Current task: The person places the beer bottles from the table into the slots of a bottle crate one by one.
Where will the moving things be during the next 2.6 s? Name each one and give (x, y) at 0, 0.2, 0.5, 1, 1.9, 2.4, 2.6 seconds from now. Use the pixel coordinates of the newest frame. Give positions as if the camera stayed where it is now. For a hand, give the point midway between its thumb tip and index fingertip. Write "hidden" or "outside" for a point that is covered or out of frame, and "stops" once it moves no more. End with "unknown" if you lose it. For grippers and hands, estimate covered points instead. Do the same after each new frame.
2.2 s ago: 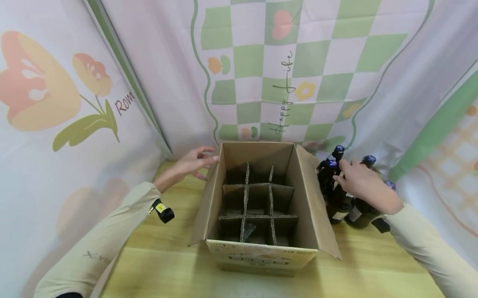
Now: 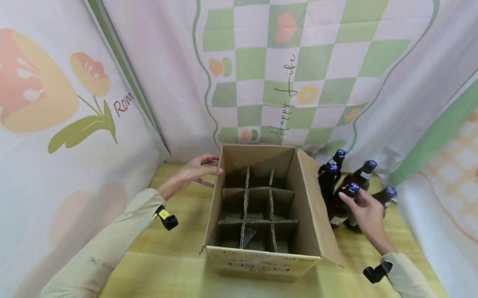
brown beer bottle with blue cap: (340, 208) (339, 208) (341, 209) (342, 204) (348, 185) (329, 167) (326, 162)
right hand: (354, 197) (353, 195) (353, 192) (354, 189) (368, 161) (349, 138) (344, 130)

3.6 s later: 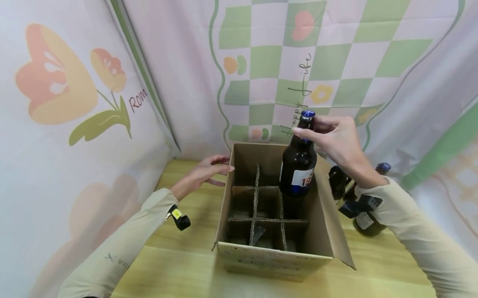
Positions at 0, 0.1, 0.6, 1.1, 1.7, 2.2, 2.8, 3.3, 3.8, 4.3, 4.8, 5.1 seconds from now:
brown beer bottle with blue cap: (300, 161) (295, 162) (279, 160) (264, 153) (257, 152) (252, 155) (246, 165) (245, 173) (244, 177) stops
right hand: (308, 130) (303, 130) (289, 131) (274, 127) (264, 126) (260, 127) (252, 149) (255, 167) (254, 173) (257, 165) (266, 148) (273, 144)

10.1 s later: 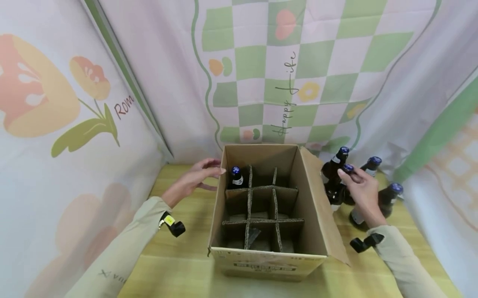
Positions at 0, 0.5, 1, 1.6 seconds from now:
brown beer bottle with blue cap: (337, 189) (345, 185) (351, 177) (348, 155)
right hand: (355, 167) (373, 152) (380, 137) (381, 116)

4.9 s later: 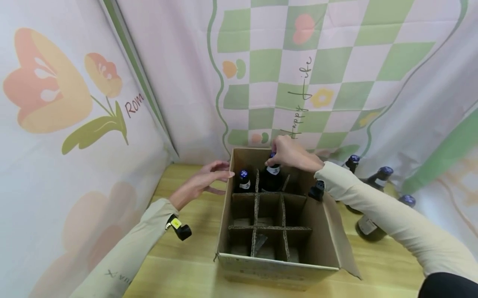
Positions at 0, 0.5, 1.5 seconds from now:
right hand: (283, 160) (280, 174) (296, 152)

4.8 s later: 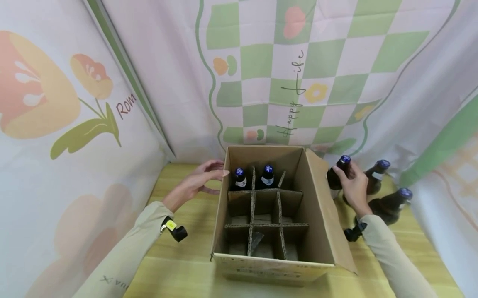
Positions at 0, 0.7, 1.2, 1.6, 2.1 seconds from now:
brown beer bottle with blue cap: (336, 175) (344, 174) (349, 165) (352, 152) (342, 139)
right hand: (347, 166) (360, 151) (370, 138) (375, 124) (371, 106)

